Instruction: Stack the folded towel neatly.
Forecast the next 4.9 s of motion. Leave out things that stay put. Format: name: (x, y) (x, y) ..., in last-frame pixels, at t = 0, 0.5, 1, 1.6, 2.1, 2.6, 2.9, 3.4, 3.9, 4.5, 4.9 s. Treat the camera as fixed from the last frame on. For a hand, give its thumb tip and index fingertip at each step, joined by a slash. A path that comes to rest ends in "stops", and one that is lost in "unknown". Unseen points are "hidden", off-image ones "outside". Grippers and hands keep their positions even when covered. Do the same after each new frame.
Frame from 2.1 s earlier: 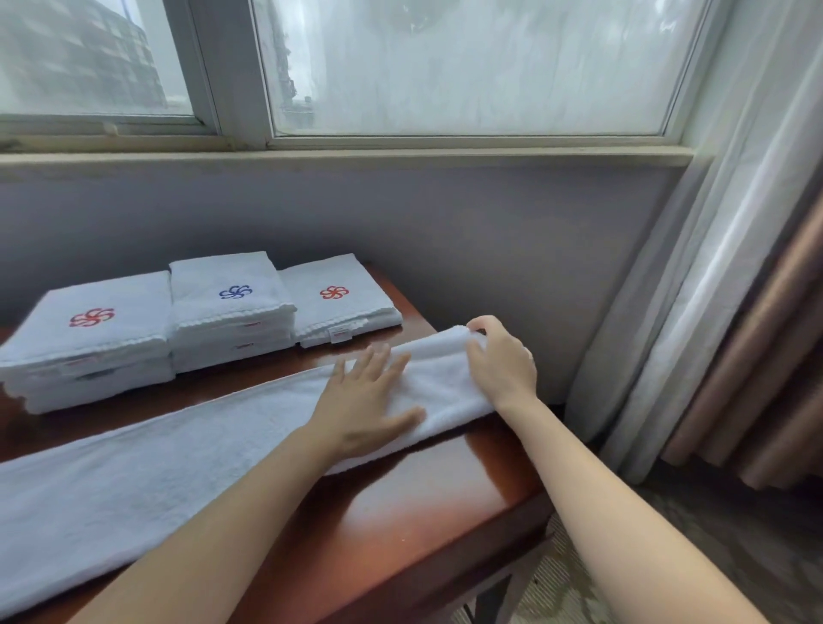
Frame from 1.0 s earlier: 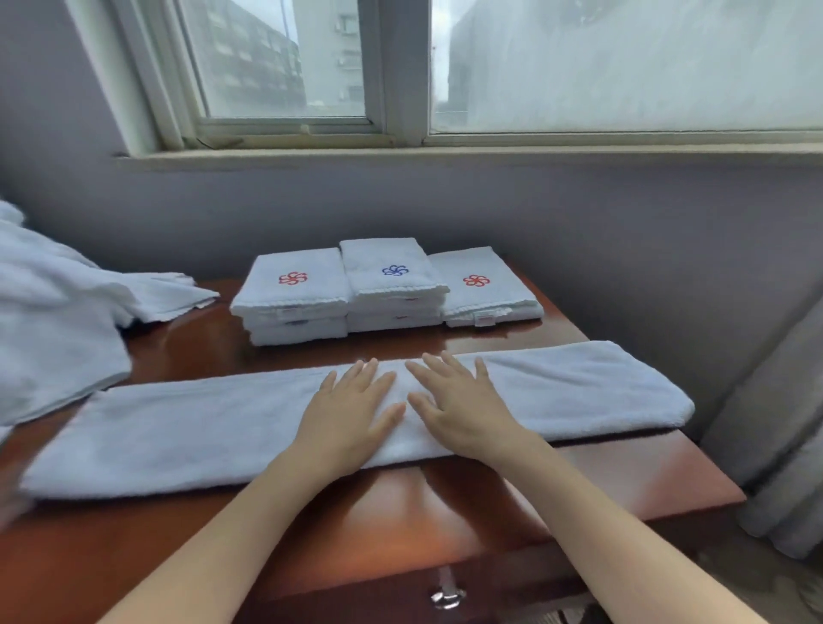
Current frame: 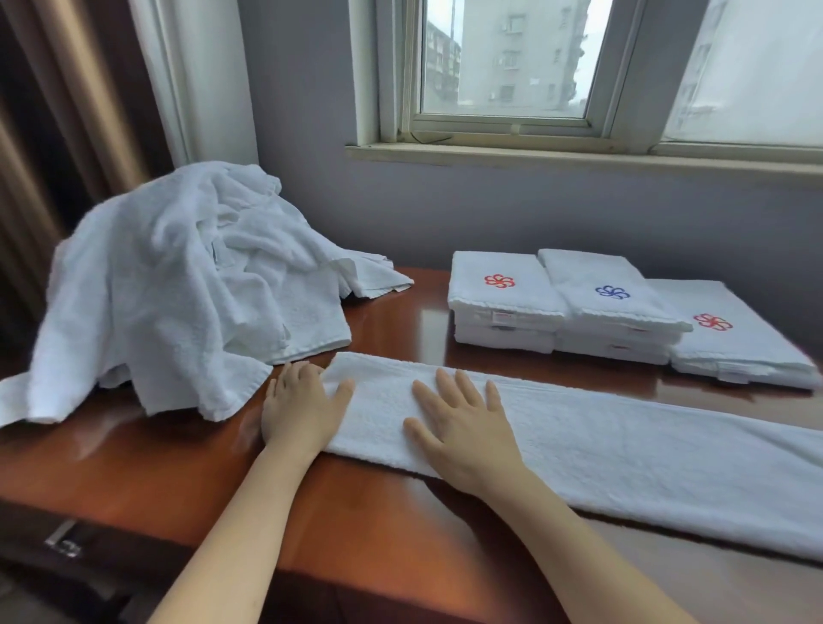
white towel with red flower logo: (585, 450) (598, 452) (696, 478) (700, 468) (617, 451) (517, 439) (488, 432) (488, 435) (488, 429) (446, 433) (418, 429)
left hand: (347, 377)/(315, 365) (357, 353)/(335, 341) (547, 297)/(550, 297) (639, 453)/(604, 389) (541, 445)/(509, 374) (493, 408)/(480, 373) (635, 439)/(622, 392) (665, 464)/(652, 411) (696, 375)/(696, 359) (393, 281)/(445, 306) (350, 332)/(350, 368)
right hand: (411, 418)/(416, 379) (412, 415)/(412, 377) (559, 369)/(531, 347) (694, 428)/(709, 356) (549, 423)/(554, 383) (516, 410)/(517, 379) (661, 425)/(656, 402) (690, 424)/(734, 401) (725, 399)/(710, 339) (411, 334)/(427, 269) (408, 354)/(398, 321)

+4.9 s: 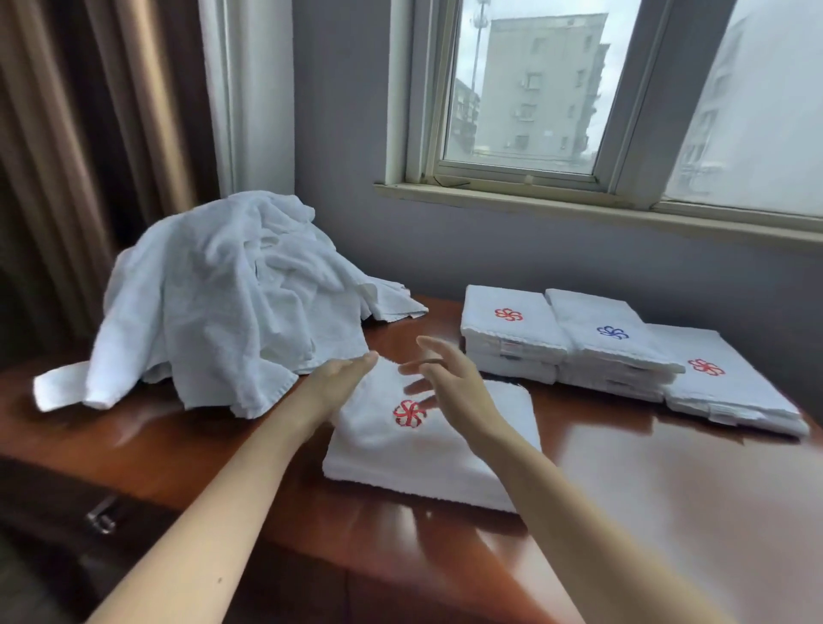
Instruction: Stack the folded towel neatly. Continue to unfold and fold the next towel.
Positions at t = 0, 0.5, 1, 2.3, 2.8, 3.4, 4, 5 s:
white towel with red flower logo: (431, 437) (427, 440) (428, 444) (551, 490) (555, 499) (674, 418) (800, 315) (746, 347)
left hand: (375, 348)/(372, 380) (353, 399)/(334, 400) (407, 397)/(405, 372) (485, 483)/(489, 437) (489, 512)/(511, 429) (564, 434)/(607, 353) (706, 334)/(738, 273) (713, 377)/(688, 357)
right hand: (425, 370)/(417, 341) (437, 404)/(441, 385) (439, 414)/(450, 383) (611, 491)/(606, 473) (616, 520)/(590, 449) (752, 488)/(723, 378) outside (777, 376)/(762, 351)

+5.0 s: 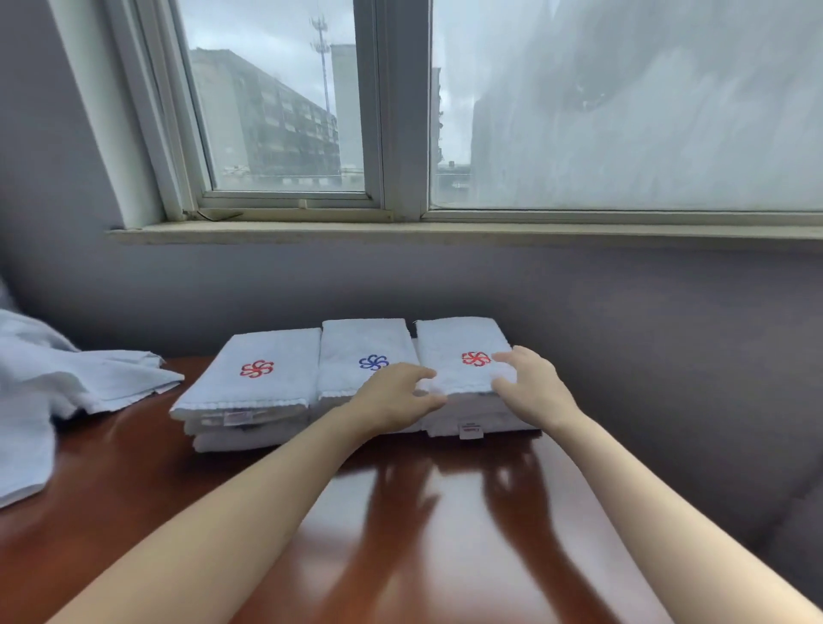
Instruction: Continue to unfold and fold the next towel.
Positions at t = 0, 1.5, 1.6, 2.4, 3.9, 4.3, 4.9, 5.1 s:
white towel with red flower logo: outside outside outside (67, 555) outside outside outside outside
left hand: (444, 396)/(432, 375) outside outside (53, 496)/(87, 467) outside/(176, 616) (424, 586)/(439, 518) (392, 447)/(394, 462) (391, 430)/(396, 443)
right hand: (500, 378)/(492, 353) outside outside (152, 462)/(144, 487) (319, 618)/(312, 572) (473, 609)/(509, 531) outside/(477, 516) (550, 487)/(552, 436)

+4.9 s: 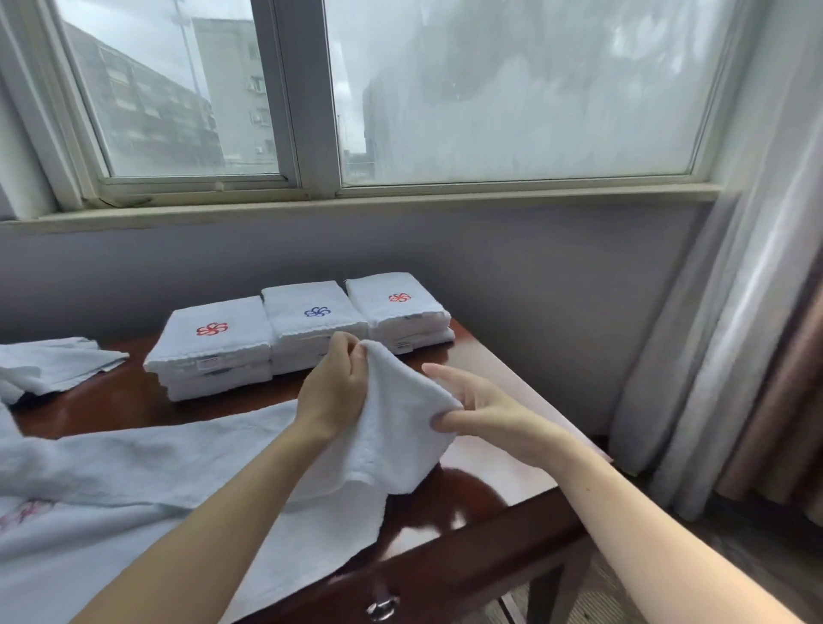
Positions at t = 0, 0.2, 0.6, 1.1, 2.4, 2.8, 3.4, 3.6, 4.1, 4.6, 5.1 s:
white towel with red flower logo: (231, 489) (243, 473) (276, 470) (265, 480) (296, 454) (311, 459) (301, 475) (301, 475) (322, 470) (327, 479) (304, 504)
left hand: (355, 343)/(357, 354) (351, 334)/(356, 342) (420, 397)/(419, 393) (420, 456)/(420, 443) (390, 337)/(388, 340) (428, 376)/(422, 390) (410, 397)/(410, 373) (430, 397)/(429, 375) (443, 406)/(440, 409) (482, 400)/(477, 401) (449, 435)/(437, 409)
right hand: (432, 426)/(419, 369) (459, 332)/(457, 310) (486, 370)/(481, 350) (478, 459)/(447, 423) (468, 308)/(464, 311) (508, 337)/(486, 338) (427, 395)/(420, 373) (446, 396)/(436, 374) (484, 417)/(466, 404) (545, 391)/(520, 388) (463, 376)/(451, 382)

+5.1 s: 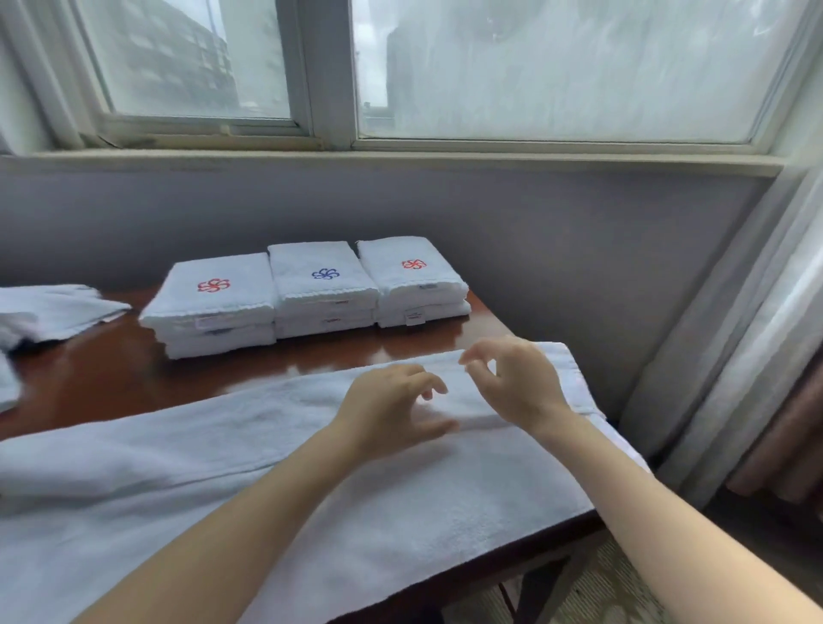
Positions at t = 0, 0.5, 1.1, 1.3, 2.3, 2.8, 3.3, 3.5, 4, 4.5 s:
white towel with red flower logo: (296, 482) (339, 477) (282, 437) (275, 434) (177, 470) (91, 491) (91, 491) (91, 491) (191, 477) (223, 458)
left hand: (457, 420)/(446, 390) (190, 470)/(187, 437) (143, 436)/(136, 429) (138, 441)/(136, 421) outside (102, 438)/(94, 401) (86, 444)/(89, 408) (185, 424)/(197, 390) (245, 403)/(232, 399) (377, 377)/(381, 357)
right hand: (476, 356)/(462, 362) (208, 473)/(203, 424) (165, 438)/(156, 410) (163, 426)/(143, 421) (142, 431)/(128, 440) (130, 449)/(136, 406) (174, 471)/(145, 419) (257, 446)/(226, 403) (322, 412)/(293, 419) (452, 381)/(421, 365)

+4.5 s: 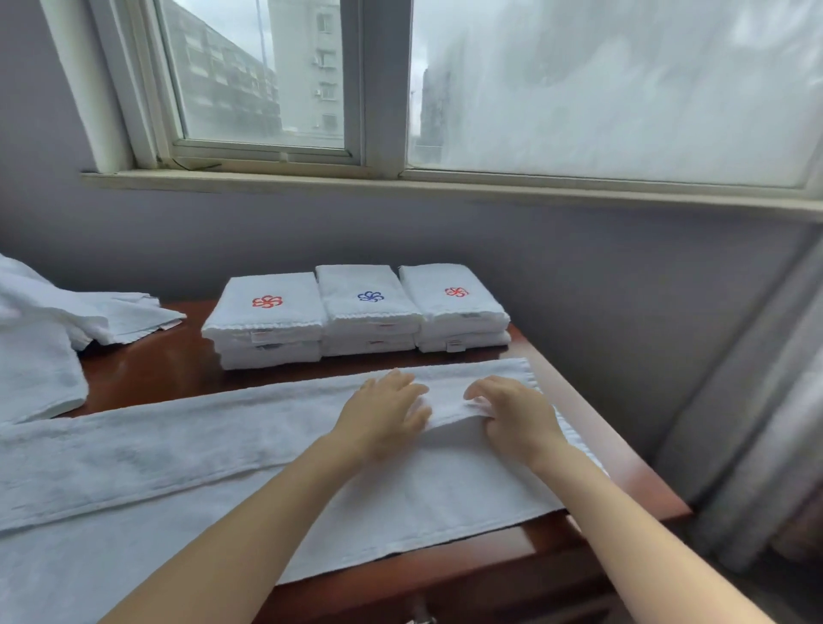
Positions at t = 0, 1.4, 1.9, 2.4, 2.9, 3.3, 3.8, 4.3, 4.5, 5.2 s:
white towel with red flower logo: (289, 470) (321, 467) (321, 467) (307, 484) (320, 444) (336, 427) (345, 432) (339, 452) stops
left hand: (426, 402)/(428, 381) (429, 400)/(404, 370) (460, 600)/(467, 484) (443, 524)/(433, 527) (418, 383)/(410, 385) (417, 394)/(416, 393) (425, 394)/(424, 392) (429, 418)/(421, 380) (334, 450)/(331, 415) outside/(54, 550)
right hand: (499, 411)/(467, 393) (469, 383)/(481, 355) (497, 470)/(482, 435) (531, 564)/(496, 501) (554, 397)/(547, 386) (557, 402)/(538, 367) (461, 415)/(458, 385) (491, 415)/(485, 385) (408, 436)/(397, 404) (121, 578)/(77, 580)

